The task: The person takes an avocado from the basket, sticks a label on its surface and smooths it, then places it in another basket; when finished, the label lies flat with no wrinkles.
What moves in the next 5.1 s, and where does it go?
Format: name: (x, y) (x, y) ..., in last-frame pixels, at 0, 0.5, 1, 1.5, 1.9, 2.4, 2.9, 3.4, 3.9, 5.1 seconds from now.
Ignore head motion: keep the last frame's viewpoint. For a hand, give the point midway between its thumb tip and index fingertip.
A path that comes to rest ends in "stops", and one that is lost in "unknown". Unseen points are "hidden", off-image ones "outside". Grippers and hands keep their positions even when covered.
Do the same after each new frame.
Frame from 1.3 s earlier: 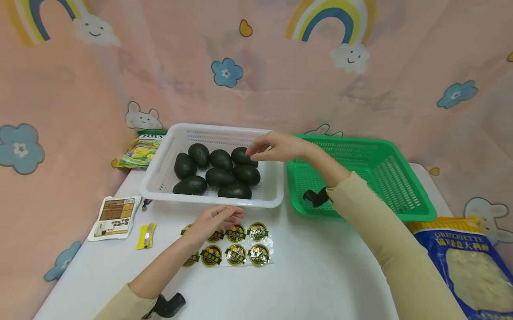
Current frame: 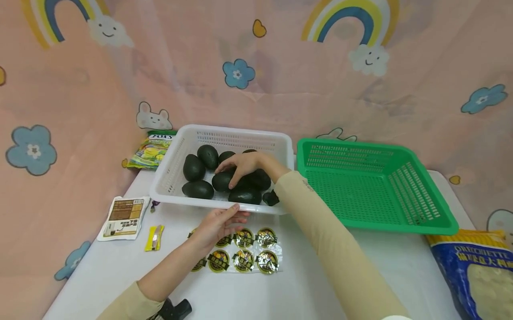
dark green avocado: (226, 180) (263, 172) (315, 245) (310, 256) (312, 257) (310, 253) (310, 253) (309, 254) (309, 254) (314, 256)
round black and gold label: (265, 238) (265, 238) (265, 238) (265, 238) (265, 238) (265, 238) (264, 248) (282, 252) (310, 253) (311, 256)
round black and gold label: (243, 238) (243, 238) (243, 238) (243, 238) (243, 238) (243, 238) (243, 246) (242, 248) stops
clear sheet of round labels: (232, 251) (232, 251) (232, 251) (232, 251) (232, 251) (232, 248) (231, 259) (227, 262) stops
left hand: (245, 211) (246, 211) (245, 211) (245, 210) (246, 210) (257, 240) (256, 250) (273, 254) (302, 256) (313, 259)
right hand: (223, 181) (258, 171) (310, 243) (307, 256) (307, 257) (301, 248) (274, 249) (293, 251) (323, 248) (332, 233)

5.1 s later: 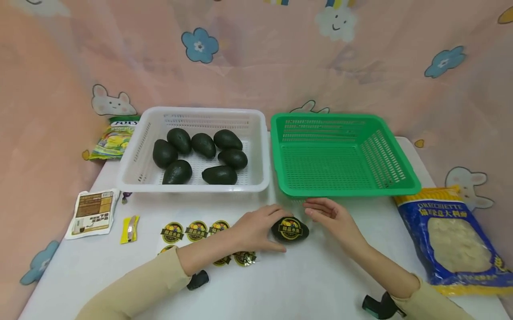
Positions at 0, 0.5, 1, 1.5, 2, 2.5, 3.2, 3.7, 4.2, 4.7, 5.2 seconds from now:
dark green avocado: (290, 230) (300, 204) (294, 155) (287, 146) stops
dark green avocado: (220, 175) (220, 175) (220, 175) (220, 175) (220, 175) (218, 179) (231, 161) (294, 219) (283, 233) stops
round black and gold label: (289, 229) (295, 202) hidden hidden hidden hidden hidden hidden hidden hidden hidden
left hand: (291, 233) (300, 207) (309, 173) (239, 202) (229, 197) stops
right hand: (307, 207) (309, 200) (300, 200) (283, 213) (211, 152) (210, 177) (228, 163) (293, 220) (279, 234) stops

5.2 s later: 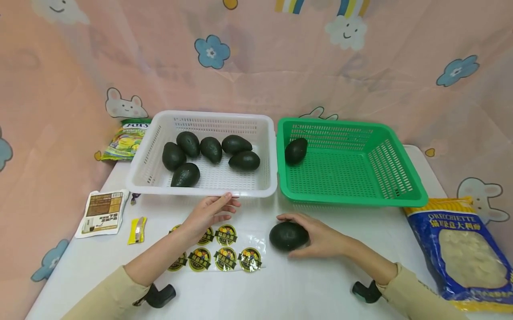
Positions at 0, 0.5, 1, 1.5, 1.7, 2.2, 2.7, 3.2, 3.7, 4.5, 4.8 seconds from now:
dark green avocado: (289, 236) (288, 235) (289, 234) (289, 234) (289, 234) (289, 234) (288, 234) (289, 235) (296, 234) (312, 168) (312, 168)
round black and gold label: (225, 235) (225, 235) (239, 253) (262, 235) (270, 233) (288, 234) (286, 236) (287, 235) (289, 233) hidden hidden
round black and gold label: (204, 236) (204, 236) (216, 246) stops
clear sheet of round labels: (214, 247) (212, 248) (227, 261) stops
left hand: (235, 199) (221, 239) (236, 255) (250, 240) (261, 233) (280, 241) (290, 237) (295, 238) (302, 236) (304, 214) (253, 206)
right hand: (285, 238) (278, 231) (248, 250) (271, 232) (279, 228) (300, 234) (296, 233) (305, 219) (312, 204) (310, 207) (295, 214)

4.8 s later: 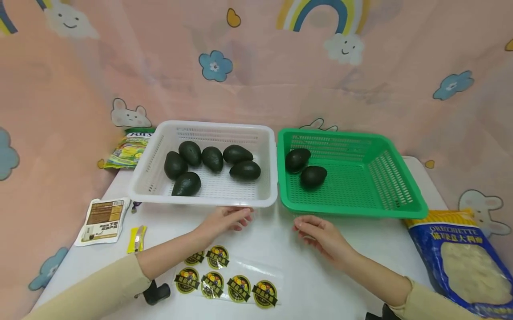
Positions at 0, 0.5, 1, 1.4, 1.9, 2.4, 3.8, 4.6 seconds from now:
dark green avocado: (245, 171) (245, 171) (243, 177) (237, 188) (235, 180) (278, 201) (294, 253) (284, 248)
left hand: (254, 215) (239, 207) stops
right hand: (295, 223) (216, 159) (239, 169) (231, 185) (229, 181) (278, 203) (289, 253) (277, 249)

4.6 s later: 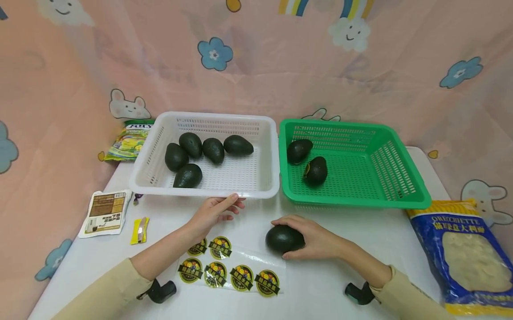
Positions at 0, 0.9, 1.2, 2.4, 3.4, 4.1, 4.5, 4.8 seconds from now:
dark green avocado: (285, 240) (287, 247) (284, 245) (286, 246) (286, 246) (287, 247) (313, 199) (318, 181)
round black and gold label: (220, 248) (220, 248) (224, 253) (282, 243) (286, 247) (284, 247) (306, 197) (316, 182)
clear sheet of round labels: (231, 264) (230, 264) (237, 267) (246, 282) stops
left hand: (241, 199) (224, 252) (226, 258) (274, 240) (282, 245) (293, 251) (318, 206) (327, 183)
right hand: (279, 241) (280, 246) (262, 248) (293, 240) (291, 243) (310, 207) stops

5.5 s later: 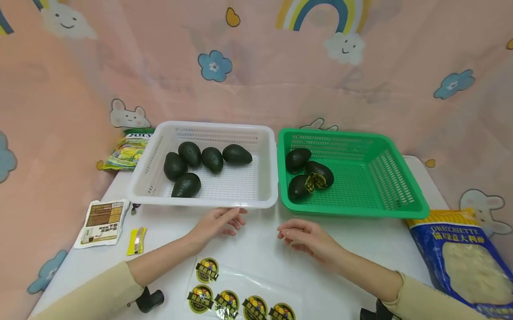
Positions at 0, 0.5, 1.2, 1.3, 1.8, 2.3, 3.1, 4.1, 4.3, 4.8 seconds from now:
dark green avocado: (237, 155) (237, 155) (232, 184) (232, 187) (248, 187) (279, 241) (280, 234) (281, 230) stops
clear sheet of round labels: (244, 292) (244, 292) (244, 292) (244, 292) (244, 292) (244, 292) (244, 292) (246, 290) (263, 291) (293, 284)
left hand: (246, 215) (235, 210) (234, 210) (234, 210) (235, 209) (234, 208) (235, 208) (220, 277) (238, 270) (266, 268)
right hand: (281, 228) (222, 134) (225, 184) (224, 187) (240, 192) (273, 244) (273, 236) (273, 246) (266, 254) (267, 258)

